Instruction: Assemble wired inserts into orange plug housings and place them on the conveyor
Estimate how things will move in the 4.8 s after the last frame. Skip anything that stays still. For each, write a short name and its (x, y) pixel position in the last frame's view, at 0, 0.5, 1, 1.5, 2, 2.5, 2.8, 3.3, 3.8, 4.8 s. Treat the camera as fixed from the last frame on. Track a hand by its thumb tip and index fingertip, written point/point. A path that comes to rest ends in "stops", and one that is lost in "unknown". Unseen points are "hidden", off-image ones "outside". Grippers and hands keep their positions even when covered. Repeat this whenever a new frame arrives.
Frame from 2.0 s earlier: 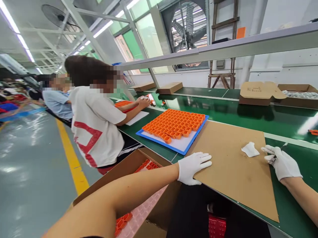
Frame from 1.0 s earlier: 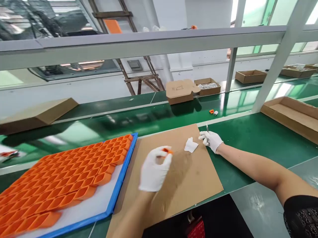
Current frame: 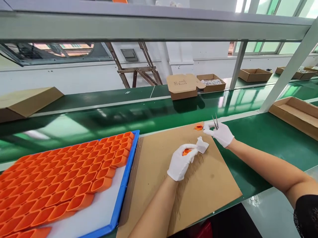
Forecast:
orange plug housing: (186, 152) (193, 161) (197, 163) (197, 164) (199, 164) (201, 165) (200, 162) (197, 166) (199, 167) (196, 165)
wired insert with orange plug cap: (202, 127) (199, 149) (204, 148) (208, 150) (207, 150) (208, 152) (209, 144) (205, 148) (208, 148) (207, 151)
metal tweezers: (216, 123) (213, 151) (217, 144) (218, 142) (221, 147) (222, 145) (218, 150) (220, 154) (220, 151) (211, 159)
left hand: (197, 149)/(196, 148) (199, 144)/(202, 157) (204, 149)/(206, 162) (204, 149)/(205, 163) (203, 149)/(209, 162) (206, 151)/(209, 163) (202, 149)/(205, 161) (201, 154)/(201, 164) (201, 152)/(207, 168) (206, 153)/(197, 164)
right hand: (203, 130)/(205, 127) (196, 164)/(198, 145) (200, 155)/(202, 149) (202, 151)/(200, 152) (202, 150)/(202, 152) (201, 155)/(203, 156) (204, 152)/(199, 145) (203, 163)/(196, 150) (202, 159)/(200, 155) (200, 163)/(196, 155)

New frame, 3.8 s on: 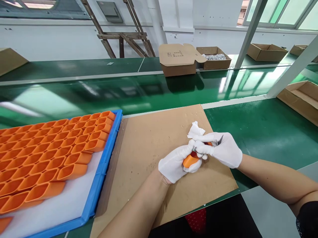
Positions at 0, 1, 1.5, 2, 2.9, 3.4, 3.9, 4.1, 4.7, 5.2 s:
orange plug housing: (190, 161) (186, 157) (185, 141) (188, 137) (185, 140) (186, 138) (189, 142) (189, 143) (191, 145) (195, 142)
wired insert with orange plug cap: (203, 146) (202, 147) (206, 136) (207, 135) (211, 133) hidden hidden hidden (202, 145) (205, 141)
metal tweezers: (219, 141) (206, 149) (220, 141) (222, 142) (226, 144) hidden hidden hidden (211, 165) (203, 168)
left hand: (194, 142)/(200, 159) (201, 142)/(189, 154) (194, 139)/(198, 137) (197, 143)/(185, 126) (191, 149)/(183, 133) (194, 146)/(188, 131) (196, 150)/(193, 134) (197, 152)/(195, 137) (199, 153)/(198, 138) (204, 147)/(198, 135)
right hand: (195, 150)/(192, 145) (193, 153)/(188, 143) (200, 140)/(198, 139) unknown

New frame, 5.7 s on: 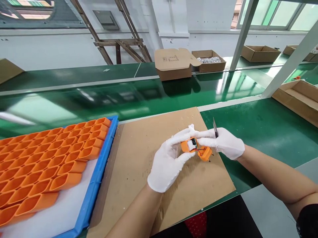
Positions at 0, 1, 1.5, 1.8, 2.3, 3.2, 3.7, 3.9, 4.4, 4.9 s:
wired insert with orange plug cap: (199, 149) (196, 143) (193, 143) (193, 142) (191, 142) (203, 141) (203, 137) (200, 141) (195, 144) (199, 145)
metal tweezers: (215, 128) (205, 162) (196, 174) (200, 164) (198, 167) (207, 144) (215, 147) (209, 159) (205, 164) (199, 167)
left hand: (199, 152)/(194, 136) (191, 148)/(189, 137) (197, 149)/(196, 139) (190, 151)/(190, 138) (189, 152)/(190, 137) (190, 150)/(188, 139) (190, 145)/(184, 134) (190, 145)/(185, 134) (189, 147)/(187, 137) (191, 150)/(191, 139)
right hand: (195, 144)/(191, 142) (201, 141)/(194, 132) (199, 150)/(195, 147) (201, 142)/(199, 141) (197, 145)/(194, 143) (200, 142)/(193, 128) (201, 135)/(196, 130) (197, 139)/(191, 135) (200, 140)/(193, 147) (206, 147)/(194, 146)

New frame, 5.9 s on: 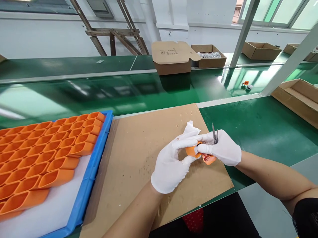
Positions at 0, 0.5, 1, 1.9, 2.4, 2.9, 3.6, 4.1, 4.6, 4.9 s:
orange plug housing: (193, 151) (180, 154) (179, 143) (184, 143) (185, 142) (186, 142) (186, 142) (188, 142) (188, 142) (188, 145)
wired insert with orange plug cap: (205, 156) (186, 162) (182, 151) (192, 147) (193, 147) (194, 147) stops
metal tweezers: (215, 134) (203, 133) (210, 135) (197, 137) (197, 135) (198, 135) (197, 136) (198, 138) (197, 139) (201, 142)
left hand: (198, 153)/(198, 145) (199, 150)/(190, 131) (187, 143)/(187, 129) (191, 146)/(190, 133) (190, 146)/(190, 133) (190, 145)/(189, 133) (189, 145)/(189, 132) (189, 145)/(190, 133) (188, 144)/(190, 131) (191, 148)/(192, 130)
right hand: (195, 152)/(193, 152) (189, 152)/(197, 149) (192, 142)/(192, 137) (198, 133)/(193, 135) (201, 132)/(195, 131) (202, 132)/(194, 132) (202, 132)/(196, 133) (201, 133)/(195, 137) (203, 134)/(198, 138) (190, 149)/(187, 134)

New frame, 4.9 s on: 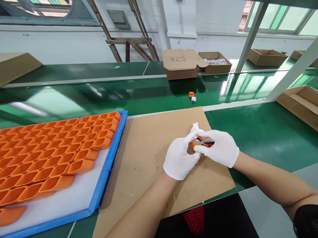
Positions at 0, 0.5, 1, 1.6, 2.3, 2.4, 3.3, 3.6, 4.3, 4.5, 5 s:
orange plug housing: (195, 142) (193, 114) (192, 95) stops
wired insert with orange plug cap: (201, 142) (199, 115) (198, 96) stops
orange plug housing: (81, 167) (81, 167) (77, 165) (151, 152) (186, 146) (187, 149) (191, 150) stops
wired insert with orange plug cap: (192, 97) (192, 97) (192, 97) (182, 123) (198, 139) (199, 138) (199, 140) (199, 142) (196, 144) (203, 144) (198, 144)
metal tweezers: (205, 143) (209, 91) (202, 96) (189, 108) (210, 133) (209, 136) (212, 138) (211, 137) (208, 150) (211, 145) (204, 155)
left hand: (195, 148)/(197, 131) (131, 153)/(134, 155) (82, 163)/(82, 169) (152, 140)/(149, 130) (199, 131)/(196, 143) (201, 133)/(197, 144) (200, 133)/(197, 144) (201, 134)/(198, 143) (197, 134)/(194, 148) (199, 135)/(196, 148) (196, 133)/(197, 148)
right hand: (194, 148)/(193, 135) (209, 94)/(211, 95) unknown

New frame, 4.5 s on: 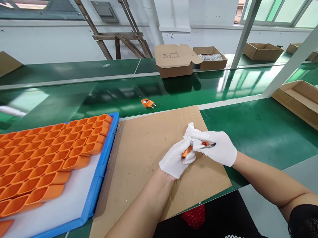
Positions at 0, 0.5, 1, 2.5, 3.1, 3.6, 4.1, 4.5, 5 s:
orange plug housing: (187, 151) (185, 151) (182, 151) (182, 141) (180, 140) (180, 139) (186, 138) (189, 140) (190, 141)
wired insert with orange plug cap: (200, 143) (192, 143) (197, 141) (204, 132) (205, 130) (207, 138) (202, 139) (198, 139) (198, 140)
metal tweezers: (207, 146) (199, 156) (211, 138) (213, 132) (221, 131) (213, 143) (207, 155) (202, 158) (202, 158)
left hand: (193, 136)/(191, 149) (190, 135)/(193, 150) (187, 130)/(191, 149) (190, 141)/(184, 125) (195, 142)/(180, 134) (176, 129)/(182, 128) (185, 130)/(190, 131) (190, 132)/(198, 133) (191, 135)/(197, 134)
right hand: (195, 147)/(187, 136) (199, 149)/(186, 130) (194, 147)/(189, 135) (200, 138)/(208, 138) (201, 135)/(202, 134) (201, 141)/(193, 137) (203, 139)/(193, 143) (203, 140)/(196, 143) (207, 143)/(197, 146)

